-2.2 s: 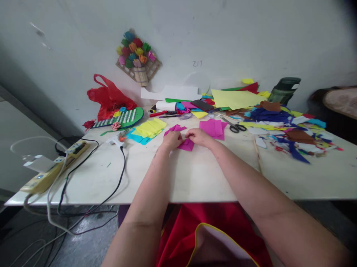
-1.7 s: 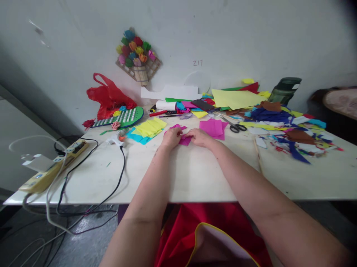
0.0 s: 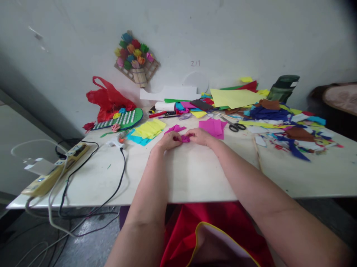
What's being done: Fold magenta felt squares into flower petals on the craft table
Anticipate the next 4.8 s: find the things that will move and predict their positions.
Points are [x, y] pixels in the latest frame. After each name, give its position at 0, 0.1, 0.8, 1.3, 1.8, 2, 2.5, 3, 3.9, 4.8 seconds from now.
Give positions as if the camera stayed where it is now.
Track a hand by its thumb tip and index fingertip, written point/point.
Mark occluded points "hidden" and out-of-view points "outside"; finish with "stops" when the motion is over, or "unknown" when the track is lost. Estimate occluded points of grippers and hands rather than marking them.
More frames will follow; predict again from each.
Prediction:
left hand: [181, 143]/[181, 142] [181, 143]/[181, 142] [180, 141]/[179, 141] [179, 140]/[178, 140] [178, 140]/[179, 139] [178, 140]/[179, 139] [178, 140]/[183, 137] [178, 140]/[183, 139] [179, 138]/[172, 135] [180, 135]/[171, 126]
right hand: [190, 138]/[184, 138] [192, 136]/[184, 135] [189, 140]/[186, 140] [187, 137]/[187, 140] [186, 137]/[186, 139] [186, 137]/[186, 139] [186, 136]/[186, 138] [191, 132]/[189, 133] [182, 144]/[179, 135] [181, 146]/[178, 138]

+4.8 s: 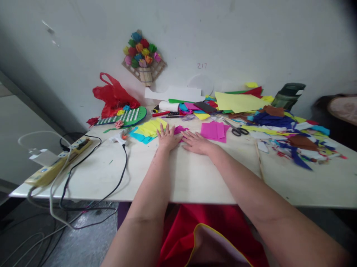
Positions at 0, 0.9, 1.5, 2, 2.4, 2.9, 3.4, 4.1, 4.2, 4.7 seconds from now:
magenta square folded into a petal: [181, 139] [186, 138] [185, 132] [189, 127] [186, 134] stops
left hand: [182, 136]/[173, 126] [182, 138]/[180, 136] [183, 135]/[181, 128] [188, 130]/[184, 125] [189, 131]/[183, 135] [189, 129]/[184, 132] [189, 129]/[187, 132] [187, 130]/[182, 132] [187, 128]/[181, 131] [187, 133]/[185, 133]
right hand: [183, 147]/[180, 138] [190, 134]/[187, 129] [194, 127]/[193, 125] [189, 127]/[191, 131] [187, 134]/[190, 137] [185, 136]/[189, 138] [187, 140]/[190, 141] [188, 133]/[191, 135] stops

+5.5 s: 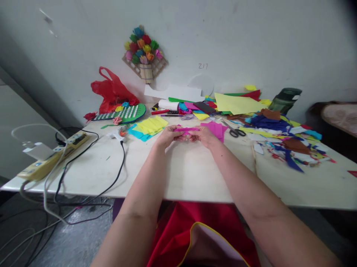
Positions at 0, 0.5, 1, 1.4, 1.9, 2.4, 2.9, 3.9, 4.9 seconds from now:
left hand: [185, 133]/[183, 131] [181, 133]/[183, 129] [181, 132]/[181, 129] [181, 132]/[182, 129] [178, 129]/[182, 130] [181, 133]/[182, 127] [181, 134]/[182, 129] [179, 123]/[182, 129] [185, 124]/[186, 129]

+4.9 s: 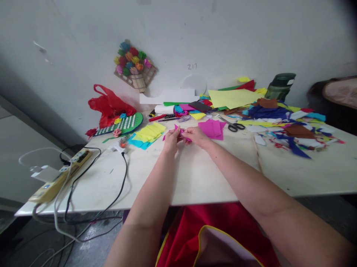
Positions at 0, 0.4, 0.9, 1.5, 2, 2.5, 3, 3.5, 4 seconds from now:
magenta square folded into a petal: [181, 133] [181, 133] [180, 133] [179, 130] [180, 132] [179, 128] [176, 126] [159, 127] [161, 133]
left hand: [182, 127]/[184, 131] [177, 124]/[180, 129] [176, 125]/[177, 129] [186, 129]/[183, 135] [177, 124]/[179, 128] [181, 127]/[179, 133] [178, 125]/[179, 129] [159, 126]/[159, 126] [159, 136]/[159, 134]
right hand: [179, 134]/[184, 138] [178, 135]/[183, 139] [178, 136]/[184, 140] [180, 134]/[184, 138] [178, 134]/[183, 138] [181, 133]/[183, 136] [182, 131]/[183, 134] [188, 130]/[187, 132] [189, 131]/[188, 133]

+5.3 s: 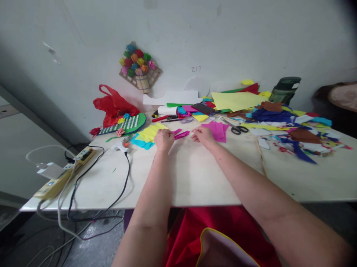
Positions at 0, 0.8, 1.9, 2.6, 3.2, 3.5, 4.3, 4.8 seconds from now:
magenta felt square: [216, 131] [216, 131] [216, 131] [216, 131] [212, 128] [211, 126] [194, 134] [193, 134]
left hand: [172, 135]/[173, 135] [180, 140]/[184, 136] [182, 139]/[185, 134] [186, 135]/[187, 136] [188, 137]/[189, 137] [190, 133]/[190, 136] [187, 131]/[187, 131] [187, 132]/[186, 132]
right hand: [193, 131]/[192, 133] [194, 132]/[193, 134] [217, 126]/[214, 126] [225, 125]/[226, 126] [216, 127]/[217, 129] [213, 122]/[219, 123] [206, 125]/[206, 127] [201, 130]/[199, 126]

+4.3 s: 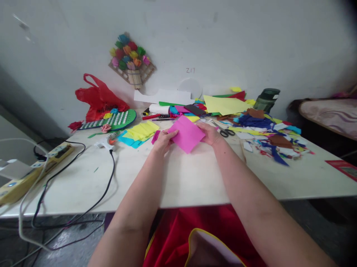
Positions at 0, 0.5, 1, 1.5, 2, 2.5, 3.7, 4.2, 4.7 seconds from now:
magenta felt square: [186, 133] [186, 133] [186, 139] [186, 138] [185, 142] [185, 148] stops
left hand: [178, 131]/[179, 131] [178, 132]/[178, 132] [173, 134]/[174, 131] [175, 134]/[174, 132] [176, 135]/[174, 136] [179, 139]/[175, 140] [177, 138]/[177, 135] [176, 138]/[177, 136] [176, 135]/[178, 135]
right hand: [197, 126]/[197, 128] [192, 131]/[190, 127] [195, 132]/[192, 131] [192, 132]/[190, 129] [189, 138]/[190, 136] [187, 140]/[188, 138] [188, 138]/[184, 134] stops

